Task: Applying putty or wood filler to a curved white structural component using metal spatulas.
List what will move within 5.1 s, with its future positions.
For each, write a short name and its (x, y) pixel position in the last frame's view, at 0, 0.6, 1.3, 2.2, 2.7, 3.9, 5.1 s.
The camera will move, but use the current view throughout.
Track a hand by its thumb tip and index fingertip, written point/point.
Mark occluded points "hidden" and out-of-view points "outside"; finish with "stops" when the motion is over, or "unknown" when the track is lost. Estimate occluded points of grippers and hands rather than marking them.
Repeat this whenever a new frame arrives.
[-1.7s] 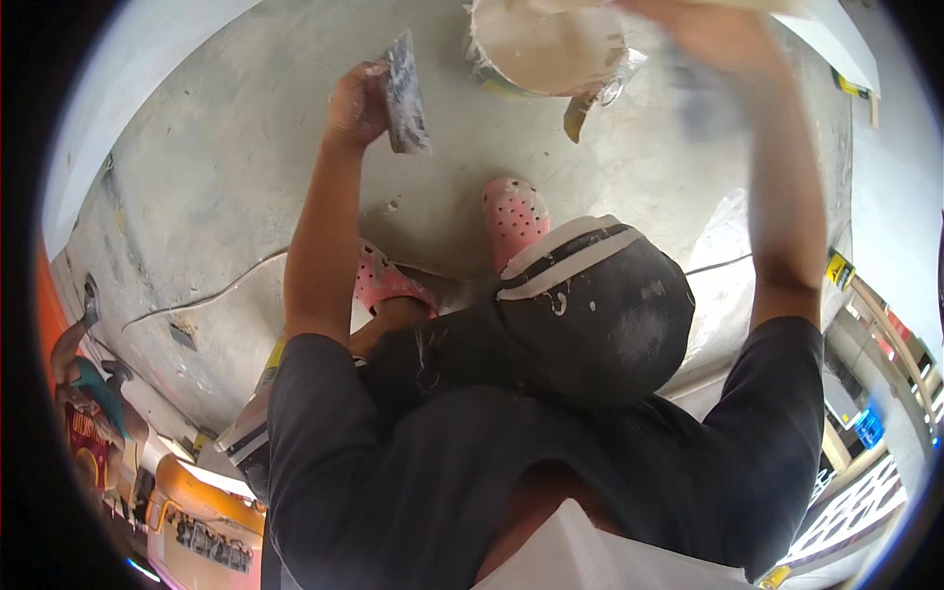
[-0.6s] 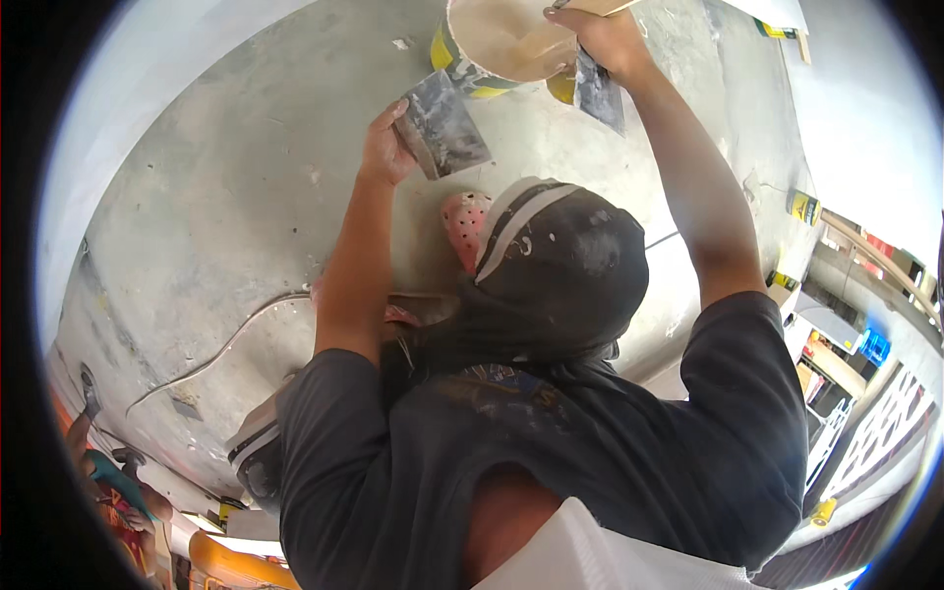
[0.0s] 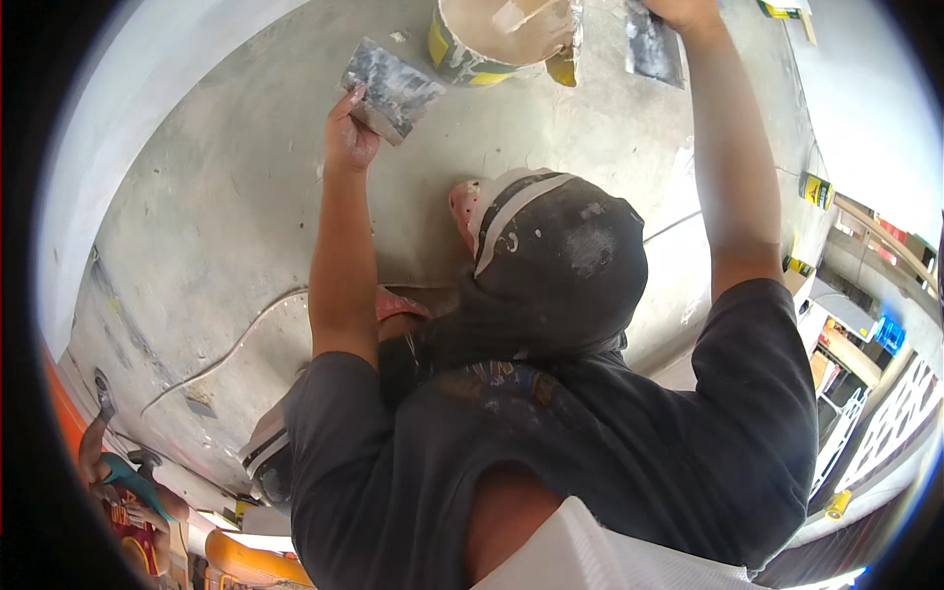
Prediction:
putty-stained wide metal spatula: (389, 90) (385, 87) (382, 61) (447, 39) (459, 35) hidden hidden
wide metal spatula: (653, 44) (609, 93) (625, 96) (786, 152) (624, 66) outside hidden
flat wooden stirring stick: (528, 12) (599, 16) (617, 39) outside outside (487, 4) hidden
left hand: (362, 87)/(371, 73) (347, 89)/(369, 66) (355, 70)/(362, 47) (426, 53)/(422, 27) (443, 49)/(444, 19) unknown
right hand: outside (558, 13)/(556, 7) (616, 15)/(616, 15) unknown

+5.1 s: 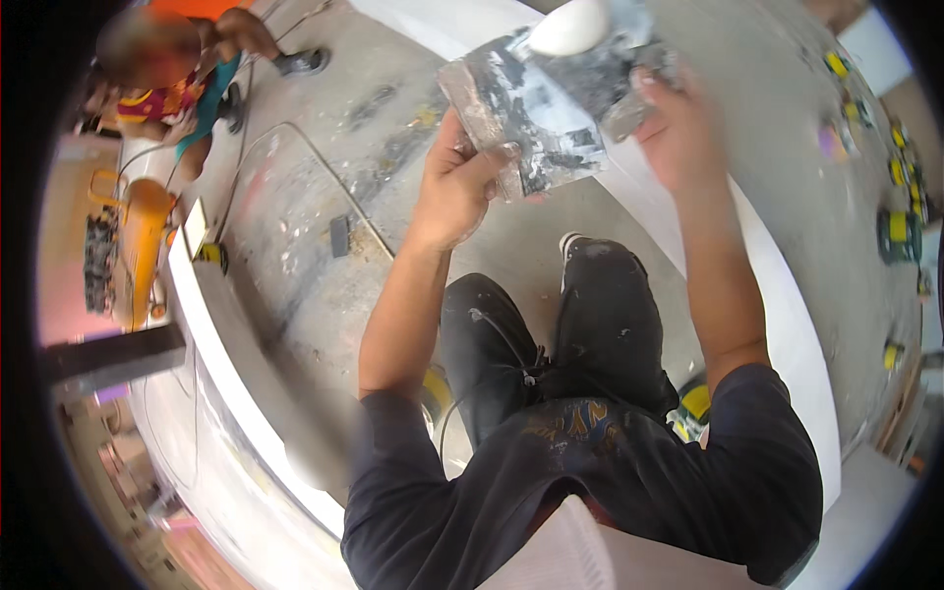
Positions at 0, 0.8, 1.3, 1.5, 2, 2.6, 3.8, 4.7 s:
putty-stained wide metal spatula: (524, 115) outside (716, 56) (729, 86) (731, 95) (697, 213) (667, 86) (533, 13)
wide metal spatula: (612, 77) (762, 129) (813, 159) (792, 263) (498, 338) (230, 370) (674, 202) (743, 261)
left hand: (505, 148)/(498, 94) outside (683, 28)/(694, 38) (709, 63)/(717, 76) (724, 74)/(723, 95) (696, 196)/(696, 215) (652, 64)/(674, 82) (523, 2)/(542, 10)
right hand: (651, 77)/(646, 46) (651, 52)/(636, 21) (812, 170)/(818, 158) (773, 273)/(785, 275) (509, 400)/(516, 389) (287, 424)/(283, 424) (671, 226)/(679, 219) (748, 269)/(760, 271)

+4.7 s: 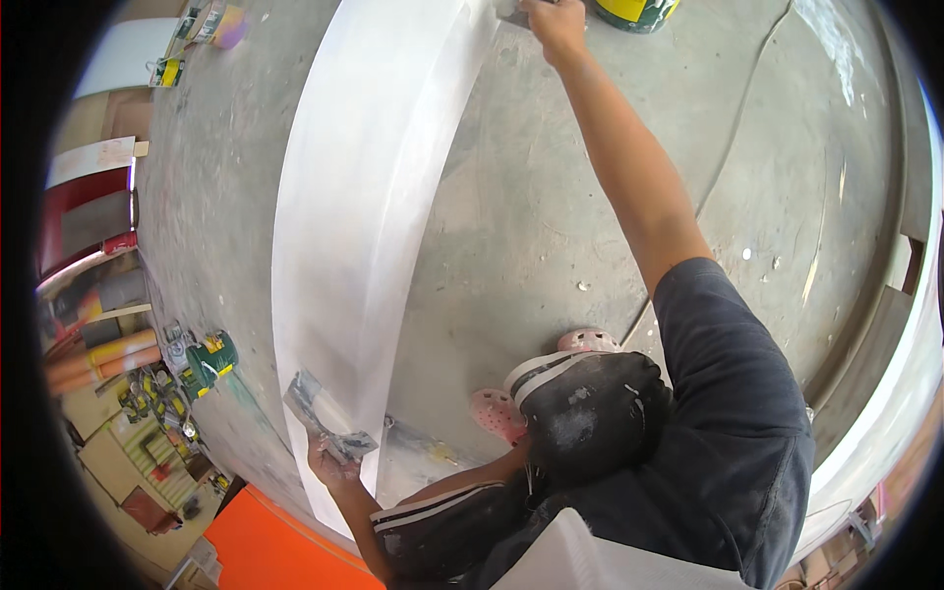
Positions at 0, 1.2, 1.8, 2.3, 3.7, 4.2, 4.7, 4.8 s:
putty-stained wide metal spatula: (327, 417) (329, 438) (323, 434) (324, 430) (329, 443) (327, 447) (323, 443) (325, 436)
wide metal spatula: (515, 12) (442, 126) (544, 45) hidden (550, 32) (563, 33) (574, 34) (582, 25)
left hand: (323, 438)/(318, 406) (325, 463)/(318, 428) (322, 462)/(314, 427) (325, 459)/(319, 428) (329, 465)/(323, 436) (329, 471)/(322, 442) (324, 462)/(317, 434) (325, 458)/(318, 429)
right hand: (525, 1)/outside (451, 143)/(442, 116) (544, 56)/(543, 41) (527, 27)/(522, 9) (553, 6)/outside (550, 4)/outside (579, 10)/(572, 2) outside

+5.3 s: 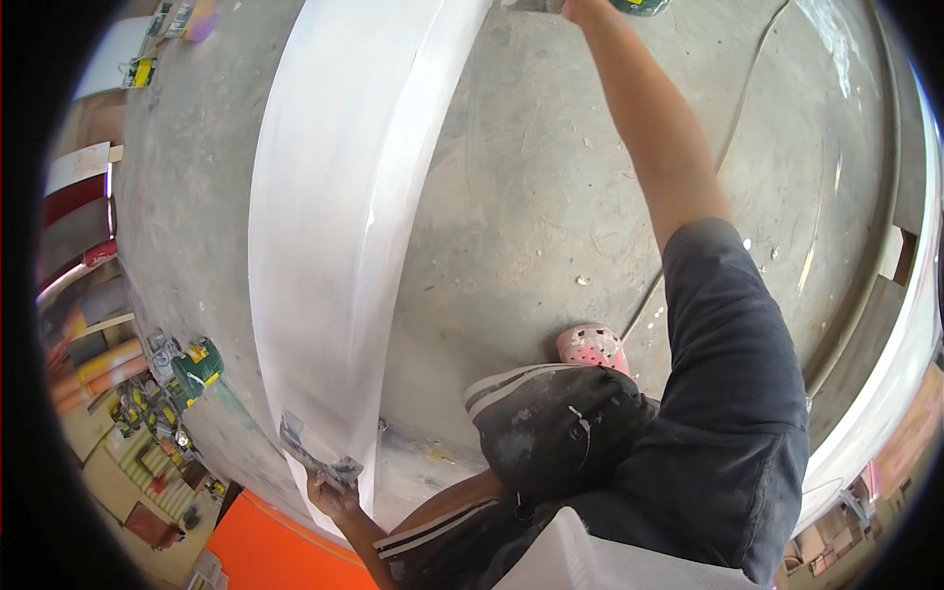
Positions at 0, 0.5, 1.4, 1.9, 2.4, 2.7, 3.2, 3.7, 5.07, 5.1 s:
putty-stained wide metal spatula: (317, 453) (316, 451) (314, 454) (309, 454) (319, 452) (310, 453) (313, 444) (322, 382) (274, 433) (277, 440)
wide metal spatula: (534, 6) (519, 11) (490, 57) (430, 173) (488, 57) (466, 85) (426, 143) (411, 263) hidden hidden
left hand: (320, 476)/(310, 445) (320, 474)/(310, 440) (317, 472)/(303, 439) (316, 474)/(299, 437) (326, 491)/(307, 449) (320, 480)/(296, 443) (321, 470)/(307, 431) (320, 427)/(306, 379) (296, 468)/(278, 438) (299, 472)/(280, 443)
right hand: outside outside (489, 67)/(475, 42) (445, 191)/(427, 166) (500, 48)/(493, 25) (482, 18)/outside (429, 160)/(417, 134) (441, 268)/(422, 251) outside outside

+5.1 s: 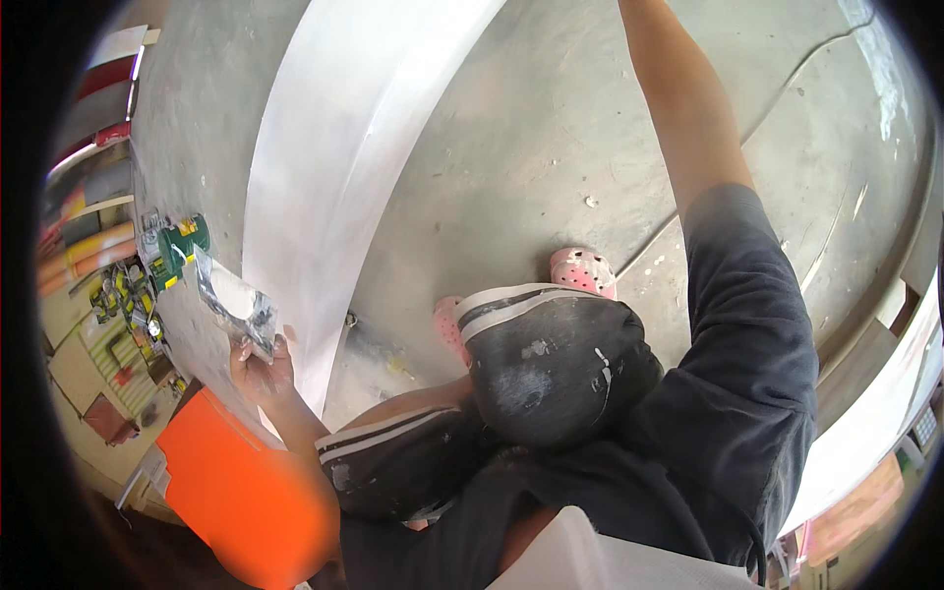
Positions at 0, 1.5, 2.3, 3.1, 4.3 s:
putty-stained wide metal spatula: (236, 304) (264, 283) (281, 222) (288, 142) (276, 274)
wide metal spatula: hidden hidden (442, 126) (389, 125) (375, 150)
left hand: (248, 344)/(238, 307) (269, 325)/(255, 291) (291, 266)/(270, 221) (339, 211)/(281, 152) (293, 330)/(263, 259)
right hand: outside outside (459, 116)/(445, 105) (388, 94)/(383, 76) (403, 136)/(320, 171)

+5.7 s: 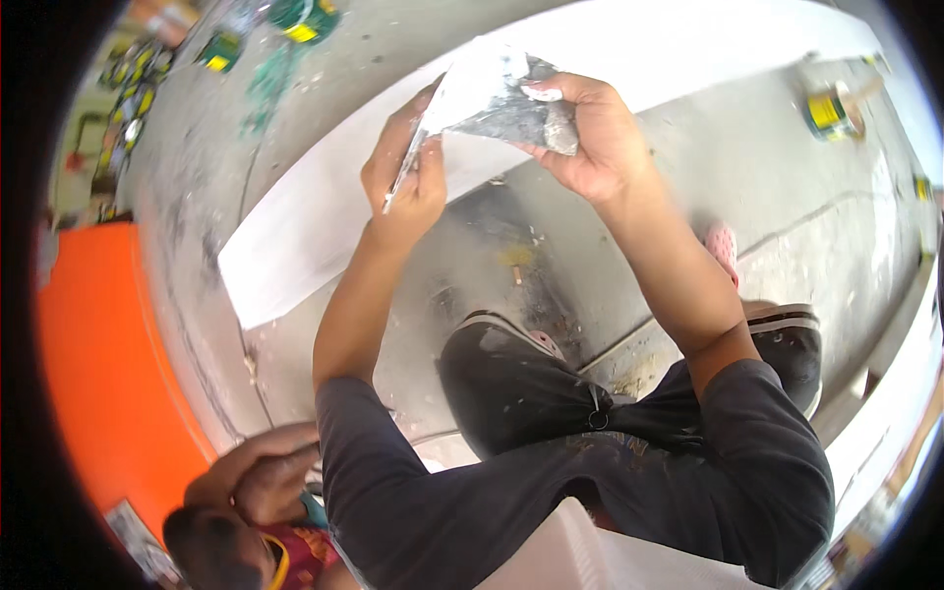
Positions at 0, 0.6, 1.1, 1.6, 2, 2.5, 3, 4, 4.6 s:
putty-stained wide metal spatula: (438, 111) (422, 223) (407, 303) (409, 331) (408, 348) (407, 350) (402, 359) (427, 287) (436, 306)
wide metal spatula: (516, 112) (732, 110) (720, 88) (719, 86) (697, 85) (644, 97) (562, 135) (471, 308) (712, 113)
left hand: (430, 137)/(427, 103) (435, 260)/(419, 233) (426, 339)/(391, 305) (424, 366)/(394, 336) (425, 377)/(393, 349) (421, 381)/(395, 353) (420, 387)/(394, 361) (424, 325)/(422, 275) (438, 348)/(430, 295)
right hand: (536, 81)/(512, 70) (746, 118)/(741, 106) (736, 86)/(732, 74) (725, 83)/(721, 70) (696, 90)/(698, 80) (639, 110)/(642, 98) (554, 146)/(565, 129) (487, 315)/(460, 320) (707, 132)/(713, 113)

